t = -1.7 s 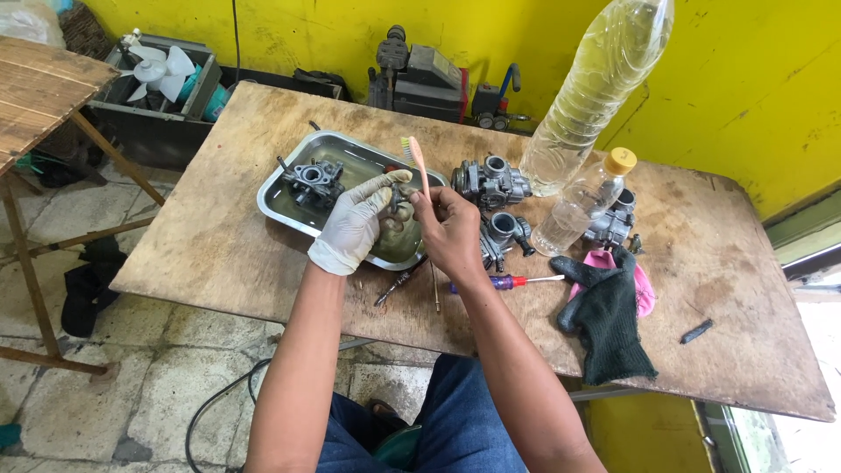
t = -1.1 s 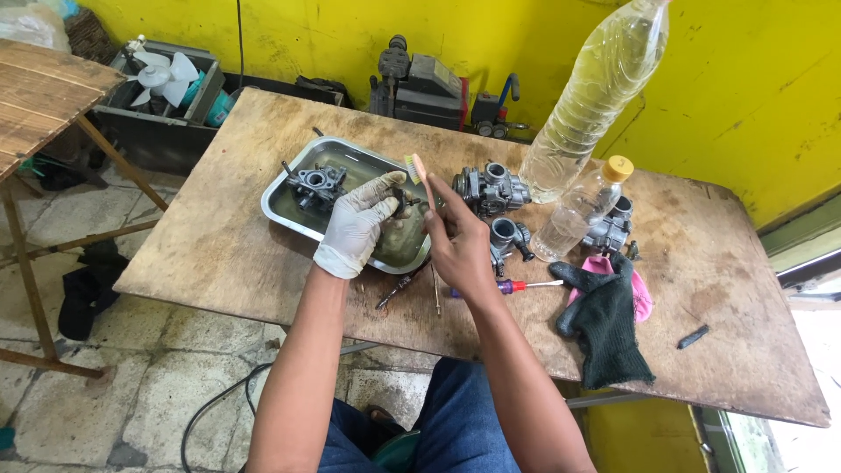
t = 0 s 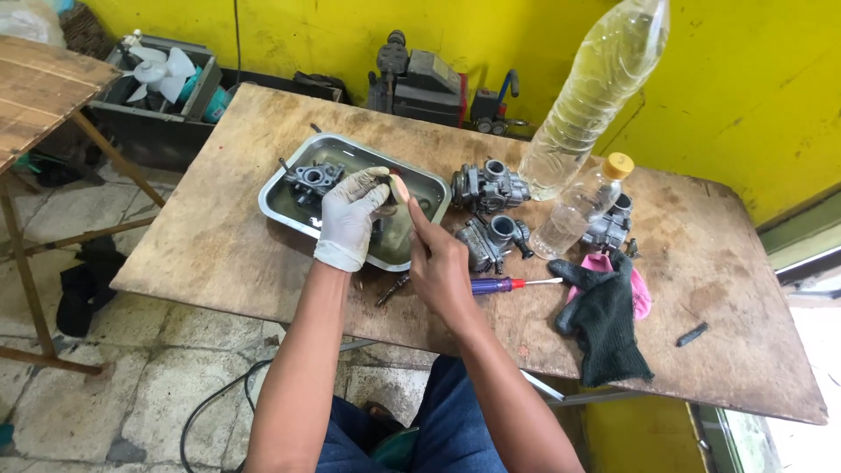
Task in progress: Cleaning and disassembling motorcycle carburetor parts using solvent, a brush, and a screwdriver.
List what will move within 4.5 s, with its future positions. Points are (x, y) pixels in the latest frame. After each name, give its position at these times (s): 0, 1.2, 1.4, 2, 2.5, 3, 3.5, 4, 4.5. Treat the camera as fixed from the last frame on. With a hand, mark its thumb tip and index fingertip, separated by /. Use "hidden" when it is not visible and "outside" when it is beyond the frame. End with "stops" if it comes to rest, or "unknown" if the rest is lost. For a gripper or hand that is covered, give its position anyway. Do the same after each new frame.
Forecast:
pink toothbrush: (417, 219) (399, 209) (401, 224) (410, 221) (422, 219) (417, 191) (419, 192) (417, 224) (434, 227)
small dark metal carburetor part: (389, 194) (375, 189) (371, 181) (381, 190) (384, 186) (389, 201) (396, 201) (384, 196) (373, 191)
left hand: (388, 185)/(383, 170) (371, 182)/(369, 170) (365, 177)/(361, 166) (382, 183)/(379, 172) (371, 183)/(372, 168) (379, 192)/(386, 175) (384, 191)/(397, 179) (374, 179)/(385, 171) (362, 171)/(375, 165)
right hand: (417, 238)/(413, 201) (399, 225)/(389, 192) (405, 246)/(399, 213) (412, 236)/(405, 204) (416, 238)/(418, 199) (408, 205)/(404, 195) (417, 206)/(411, 192) (416, 242)/(411, 217) (431, 244)/(432, 215)

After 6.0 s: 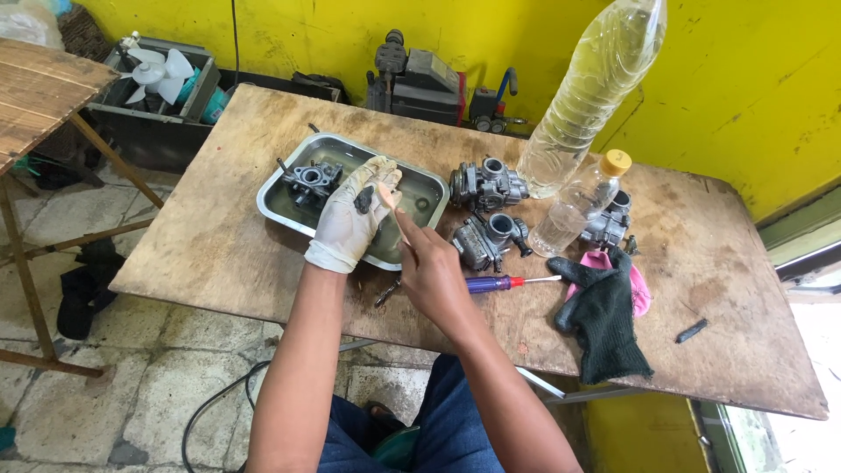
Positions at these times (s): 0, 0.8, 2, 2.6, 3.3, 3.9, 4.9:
pink toothbrush: (401, 227) (371, 237) (390, 231) (402, 235) (407, 244) (412, 233) (418, 217)
small dark metal carburetor part: (365, 198) (359, 204) hidden hidden (388, 209) (386, 202) (388, 197)
left hand: (370, 175)/(380, 159) (360, 164)/(366, 156) (380, 153)/(383, 140) (387, 162)/(390, 153) (392, 154)/(399, 146) (387, 160)/(401, 160) (363, 160)/(391, 156)
right hand: (404, 249)/(395, 213) (372, 257)/(364, 224) (391, 276)/(385, 221) (400, 267)/(398, 216) (414, 282)/(400, 231) (415, 258)/(405, 223) (421, 246)/(417, 200)

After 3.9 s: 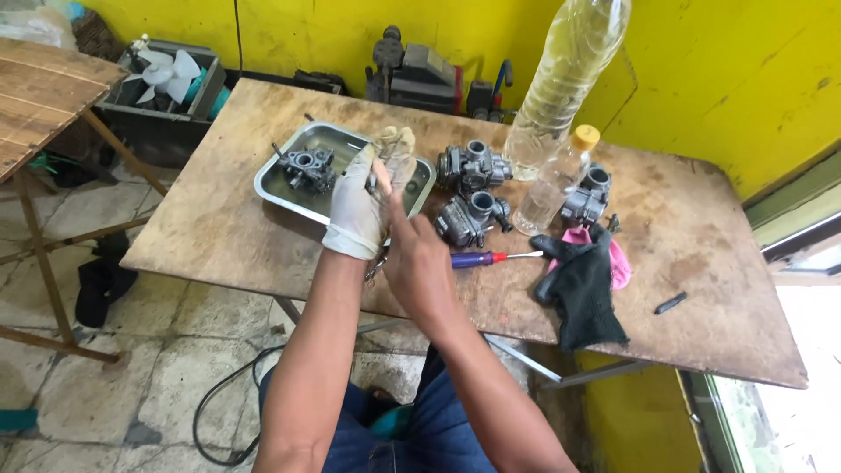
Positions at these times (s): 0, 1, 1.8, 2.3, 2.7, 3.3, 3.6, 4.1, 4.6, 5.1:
pink toothbrush: (394, 208) (398, 192) (396, 171) (402, 192) (398, 243) (385, 232) (385, 226) (396, 227) (395, 225) (398, 232)
small dark metal carburetor part: (372, 181) (373, 177) (376, 191) (367, 201) (359, 198) (373, 198) (375, 197) (388, 204) stops
left hand: (371, 141)/(385, 142) (349, 141)/(375, 138) (296, 161)/(379, 140) (327, 163)/(370, 153) (318, 164)/(357, 157) (327, 166)/(383, 172) (320, 169)/(379, 169) (345, 170)/(393, 170) (336, 172)/(382, 152) (330, 167)/(388, 151)
right hand: (397, 232)/(387, 199) (401, 219)/(397, 176) (382, 199)/(383, 191) (403, 215)/(391, 194) (409, 266)/(385, 233) (397, 261)/(377, 219) (394, 258)/(378, 222) (400, 252)/(390, 214) (400, 248)/(390, 213) (406, 255)/(388, 223)

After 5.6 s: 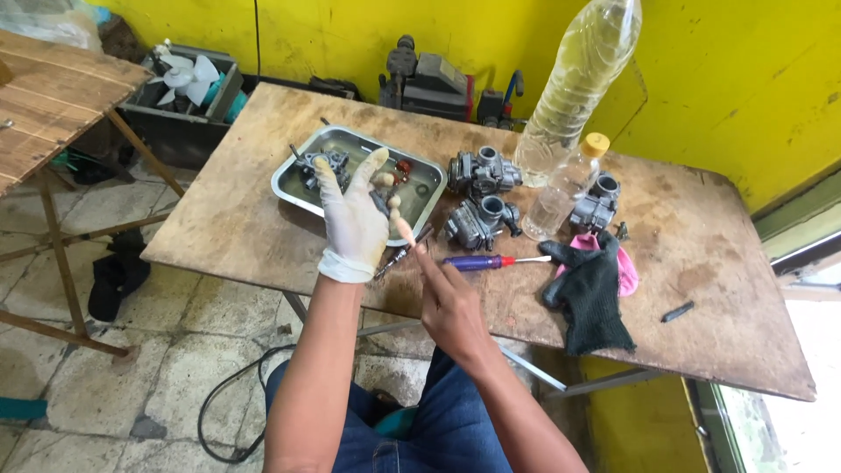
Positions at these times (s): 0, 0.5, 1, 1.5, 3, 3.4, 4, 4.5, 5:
pink toothbrush: (426, 260) (421, 250) (429, 246) (430, 230) (428, 212) stops
small dark metal carburetor part: (381, 202) (384, 200) (398, 193) (405, 208) (355, 206) (358, 207) (364, 213) (355, 220) (385, 252)
thin metal pick: (425, 265) (425, 265) (425, 265) (425, 265) (425, 265) (425, 265) (409, 239) (396, 219) (425, 276)
left hand: (310, 165)/(383, 152) (347, 158)/(392, 153) (395, 209)/(407, 165) (404, 202)/(407, 184) (346, 203)/(352, 187) (349, 206)/(356, 190) (353, 212)/(361, 196) (345, 218)/(353, 201) (376, 244)/(387, 230)
right hand: (429, 280)/(415, 250) (427, 272)/(413, 238) (431, 268)/(424, 234) (426, 256)/(424, 219) (425, 216)/(422, 202) (436, 289)/(438, 288) (418, 291)/(416, 276) (393, 225)/(390, 214) (445, 297)/(428, 281)

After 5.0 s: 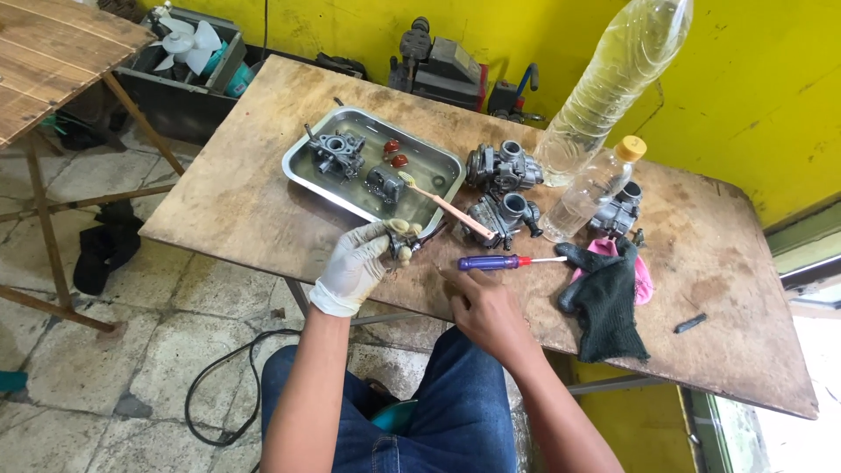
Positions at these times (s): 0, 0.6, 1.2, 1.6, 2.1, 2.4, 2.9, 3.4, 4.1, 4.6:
small dark metal carburetor part: (399, 244) (408, 265) (413, 267) (419, 269) (418, 274) stops
thin metal pick: (443, 273) (468, 267) (476, 284) (482, 285) (462, 282) (455, 286) (462, 288) stops
left hand: (391, 236)/(403, 222) (401, 257)/(412, 246) (407, 262)/(419, 251) (415, 261)/(429, 251) (412, 261)/(422, 251) (413, 266)/(422, 257) (414, 266)/(425, 261) stops
right hand: (459, 295)/(441, 277) (465, 270)/(458, 257) (458, 290)/(453, 284) (454, 287)/(456, 277) (438, 272)/(437, 267) (429, 278)/(431, 274) (441, 277)/(439, 274) stops

